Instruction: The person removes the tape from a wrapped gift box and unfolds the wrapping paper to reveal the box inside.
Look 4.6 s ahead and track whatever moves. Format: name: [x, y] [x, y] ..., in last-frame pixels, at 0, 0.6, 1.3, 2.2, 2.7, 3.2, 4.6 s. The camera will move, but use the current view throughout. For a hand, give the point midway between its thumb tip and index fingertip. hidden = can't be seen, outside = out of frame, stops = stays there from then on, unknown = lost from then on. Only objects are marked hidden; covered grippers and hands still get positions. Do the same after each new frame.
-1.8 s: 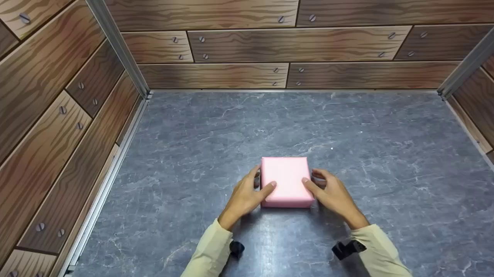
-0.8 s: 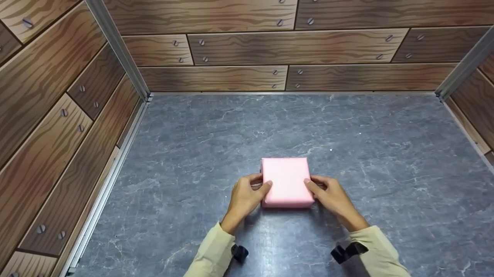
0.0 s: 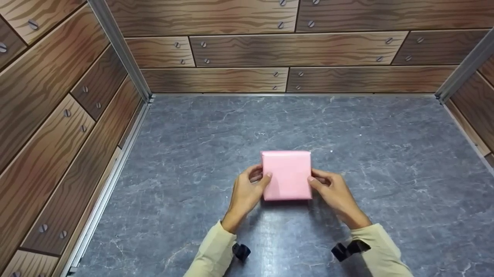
left hand: [274, 173] [270, 166] [265, 168] [265, 177] [265, 183] [272, 183] [290, 183]
right hand: [314, 176] [317, 174] [316, 169] [309, 182] [309, 188] [308, 191] [304, 175]

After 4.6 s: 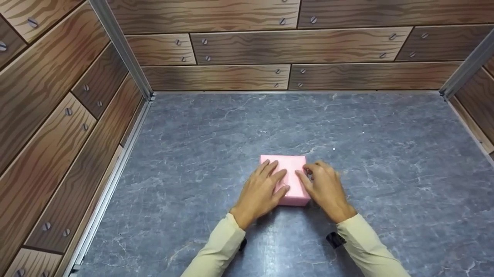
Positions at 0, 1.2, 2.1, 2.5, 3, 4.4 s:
right hand: [306, 173] [316, 173] [320, 174] [322, 174] [325, 174] [315, 182]

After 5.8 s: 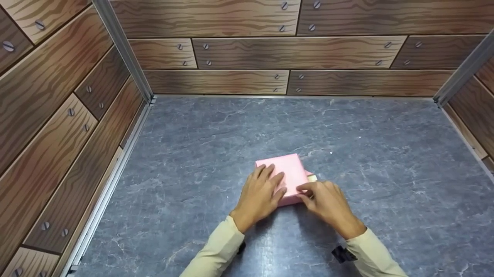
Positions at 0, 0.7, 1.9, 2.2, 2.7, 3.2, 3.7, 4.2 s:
right hand: [304, 195] [304, 186] [303, 183] [304, 182] [304, 182] [304, 181] [302, 177] [294, 179]

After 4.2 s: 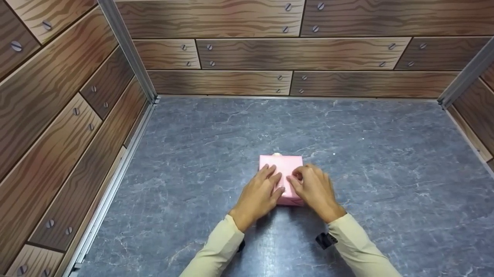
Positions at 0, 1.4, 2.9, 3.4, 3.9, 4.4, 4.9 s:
right hand: [297, 180] [311, 178] [324, 179] [325, 179] [325, 182] [324, 183] [317, 181]

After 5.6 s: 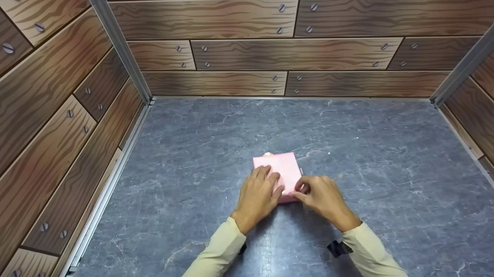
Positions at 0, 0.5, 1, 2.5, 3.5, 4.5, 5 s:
right hand: [299, 194] [302, 193] [302, 191] [303, 179] [296, 177] [301, 175] [311, 175]

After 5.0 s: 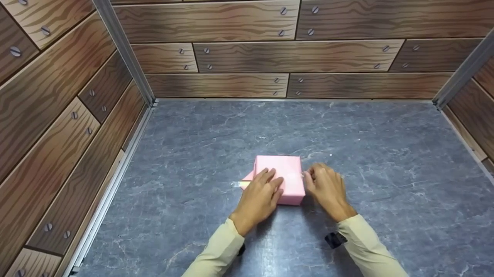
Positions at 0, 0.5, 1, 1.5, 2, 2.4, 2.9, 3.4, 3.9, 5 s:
left hand: [288, 186] [288, 186] [288, 187] [288, 187] [288, 187] [289, 184] [290, 180] [263, 174] [264, 180] [260, 192]
right hand: [312, 177] [318, 177] [327, 177] [330, 177] [330, 176] [328, 177] [319, 175] [315, 179] [313, 181] [316, 191]

